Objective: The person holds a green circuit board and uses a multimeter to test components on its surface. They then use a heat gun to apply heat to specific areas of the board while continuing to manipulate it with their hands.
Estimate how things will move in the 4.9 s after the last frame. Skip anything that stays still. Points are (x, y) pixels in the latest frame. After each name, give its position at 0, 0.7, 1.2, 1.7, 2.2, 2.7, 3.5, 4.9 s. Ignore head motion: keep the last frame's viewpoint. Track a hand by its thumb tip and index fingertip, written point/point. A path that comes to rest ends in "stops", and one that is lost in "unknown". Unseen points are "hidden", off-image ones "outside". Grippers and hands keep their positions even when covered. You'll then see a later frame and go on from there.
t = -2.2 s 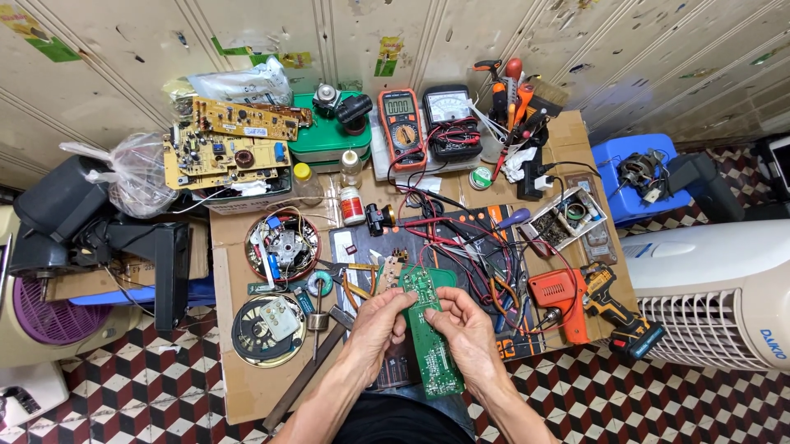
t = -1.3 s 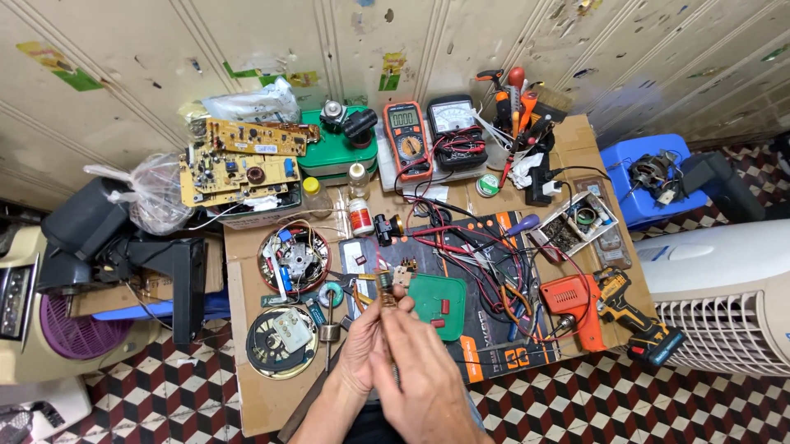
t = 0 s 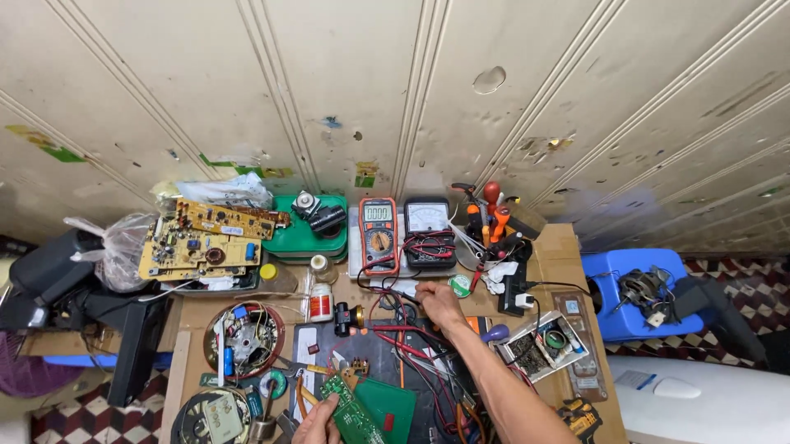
green circuit board: (354, 417) (368, 426) (354, 421) (361, 411) (367, 401) (376, 357) (385, 357) (396, 380)
red multimeter probe: (395, 328) (395, 328) (395, 328) hidden hidden hidden hidden (422, 359)
black multimeter probe: (407, 297) (405, 299) (395, 290) (398, 299) (414, 300) (400, 294) (400, 294) (420, 315)
left hand: (329, 403)/(342, 398) (347, 410)/(351, 412) (331, 409)/(340, 408) unknown
right hand: (420, 295)/(416, 293) (415, 286)/(411, 293) (396, 294)/(400, 285) (373, 317)/(376, 304) (380, 319)/(386, 316) (385, 336)/(384, 342) (384, 249)/(390, 244) (448, 312)/(429, 319)

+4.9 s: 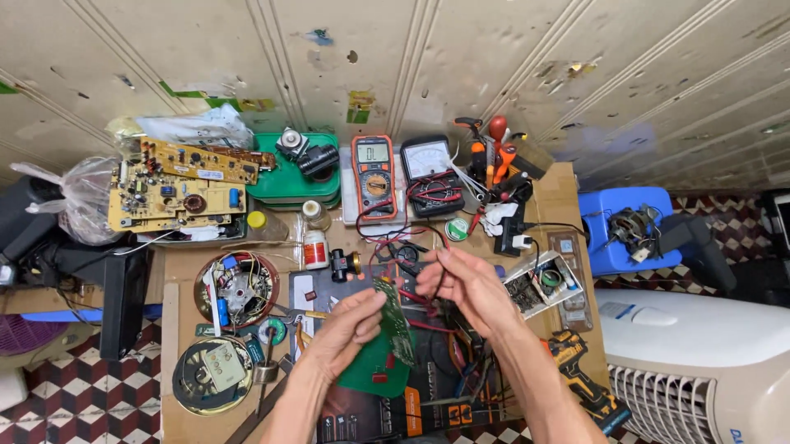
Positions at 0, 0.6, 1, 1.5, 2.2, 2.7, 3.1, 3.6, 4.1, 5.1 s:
green circuit board: (394, 321) (424, 339) (306, 349) (340, 354) (373, 401) (376, 397) (371, 399) (370, 402) (366, 404) (354, 409)
red multimeter probe: (420, 300) (452, 285) (473, 276) (693, 261) (412, 349) (421, 350) (424, 350) (421, 356) (418, 357) (424, 349)
black multimeter probe: (417, 257) (490, 258) (545, 259) (623, 260) (385, 365) (393, 363) (393, 360) (386, 369) (382, 370) (383, 389)
left hand: (377, 293)/(386, 293) (377, 300)/(406, 298) (263, 327)/(291, 324) (326, 331)/(327, 332) (348, 358)/(359, 358) (364, 367)/(371, 355) (365, 361)/(370, 344) (363, 365)/(370, 345) (361, 367)/(365, 346) (347, 370)/(352, 355)
right hand: (445, 252)/(426, 260) (434, 312)/(382, 339) (496, 257)/(486, 247) (660, 257)/(634, 250) (385, 379)/(386, 370) (390, 377)/(392, 370) (399, 372)/(394, 362) (403, 376)/(391, 361) (397, 376)/(388, 364) (426, 368)/(416, 340)

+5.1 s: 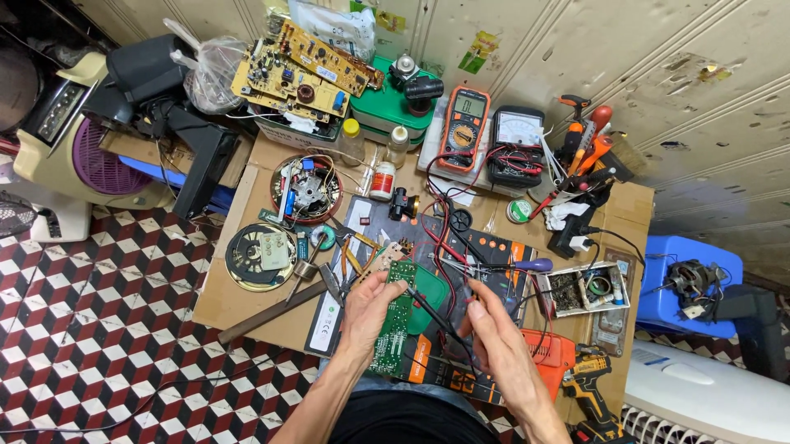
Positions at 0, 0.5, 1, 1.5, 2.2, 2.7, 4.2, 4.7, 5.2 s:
green circuit board: (394, 321) (397, 325) (398, 324) (402, 306) (397, 300) (399, 299) (396, 307) stops
red multimeter probe: (472, 300) (440, 310) (441, 311) (438, 313) (432, 312) (436, 316) (438, 328) stops
black multimeter probe: (430, 311) (429, 315) (431, 317) (436, 318) (433, 317) (435, 316) (437, 325) stops
left hand: (401, 284)/(407, 275) (407, 290)/(411, 285) (409, 290)/(415, 284) (409, 292)/(413, 284) (402, 291)/(409, 282) (401, 290)/(408, 282) (401, 295)/(408, 288) stops
right hand: (478, 306)/(471, 285) (433, 305)/(423, 289) (435, 303)/(425, 290) (435, 301)/(424, 294) (432, 303)/(423, 298) (432, 303)/(424, 297) (430, 310)/(420, 304) stops

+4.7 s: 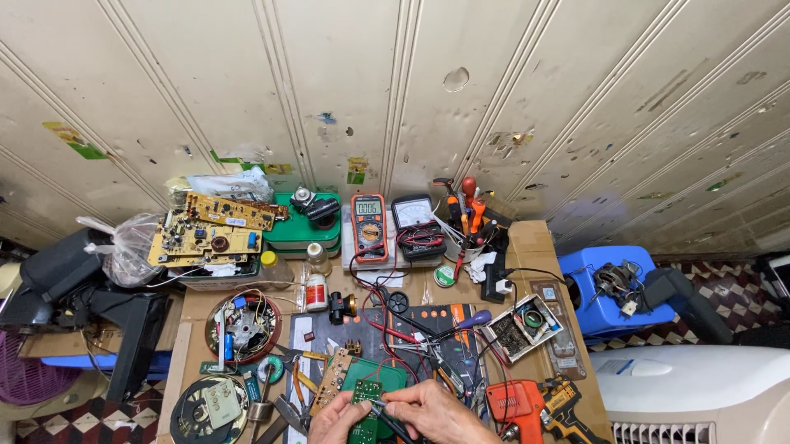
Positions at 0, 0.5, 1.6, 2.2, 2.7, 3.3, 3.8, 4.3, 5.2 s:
green circuit board: (364, 417) (363, 420) (383, 417) (391, 418) (386, 426) (393, 422) (385, 429) stops
red multimeter probe: (402, 424) (400, 422) (385, 343) stops
black multimeter probe: (393, 424) (393, 425) (423, 333) stops
left hand: (364, 404)/(370, 394) (364, 402)/(370, 395) (359, 386)/(373, 375) (364, 391)/(373, 386) (358, 399)/(364, 401) (337, 417)/(351, 396) (358, 399)/(367, 399) (358, 397)/(368, 397) (356, 400)/(366, 409)
right hand: (389, 409)/(382, 405) (389, 408)/(381, 405) (392, 420)/(386, 418) (404, 419)/(396, 420) (398, 425)/(391, 426) (403, 423)/(394, 425) (397, 431)/(390, 427) stops

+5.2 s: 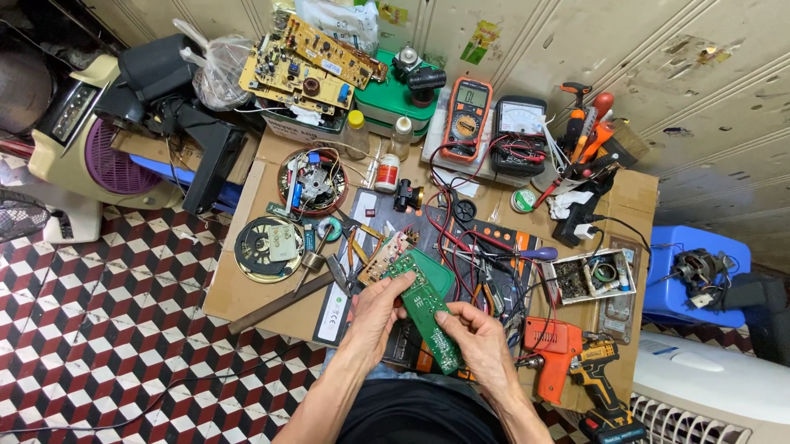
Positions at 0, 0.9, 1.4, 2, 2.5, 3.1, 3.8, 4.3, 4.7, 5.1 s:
green circuit board: (427, 314) (438, 298) (438, 298) (440, 299) (439, 299) (438, 295) (441, 278) (443, 279) (441, 278) (435, 283)
left hand: (410, 276)/(415, 287) (385, 270)/(406, 283) (389, 274)/(405, 288) (397, 276)/(407, 291) (401, 278)/(413, 280) (404, 278)/(412, 272) (413, 287)/(406, 251) (415, 289)/(408, 251) (414, 290)/(408, 253) (415, 287)/(408, 259)
right hand: (441, 316)/(432, 313) (463, 293)/(458, 284) (464, 293)/(459, 285) (464, 294)/(457, 287) (462, 296)/(455, 288) (461, 297)/(459, 286) (480, 309)/(480, 293) stops

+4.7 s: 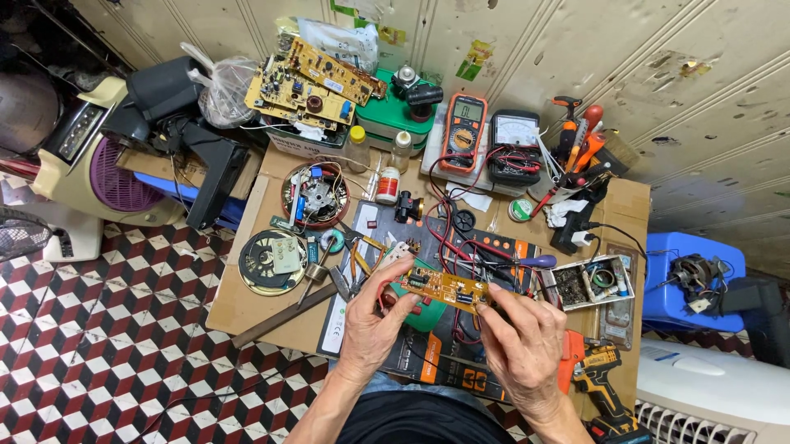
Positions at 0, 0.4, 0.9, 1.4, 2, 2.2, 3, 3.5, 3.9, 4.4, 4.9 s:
green circuit board: (442, 287) (437, 292) (443, 308) (445, 303) (443, 301) (442, 302) (438, 305) (435, 305) stops
left hand: (416, 299)/(409, 263) (417, 297)/(409, 270) (414, 287)/(409, 267) (385, 293)/(385, 273) (412, 289)/(407, 280) (407, 288)/(405, 282) (410, 289)/(405, 286) (408, 289)/(389, 282) (407, 290)/(404, 279) stops
right hand: (484, 316)/(484, 303) (480, 315)/(482, 300) (471, 315)/(466, 297) (475, 308)/(471, 291) (467, 310)/(462, 293) (466, 311)/(463, 295) (464, 316)/(460, 298) (462, 316)/(457, 299) stops

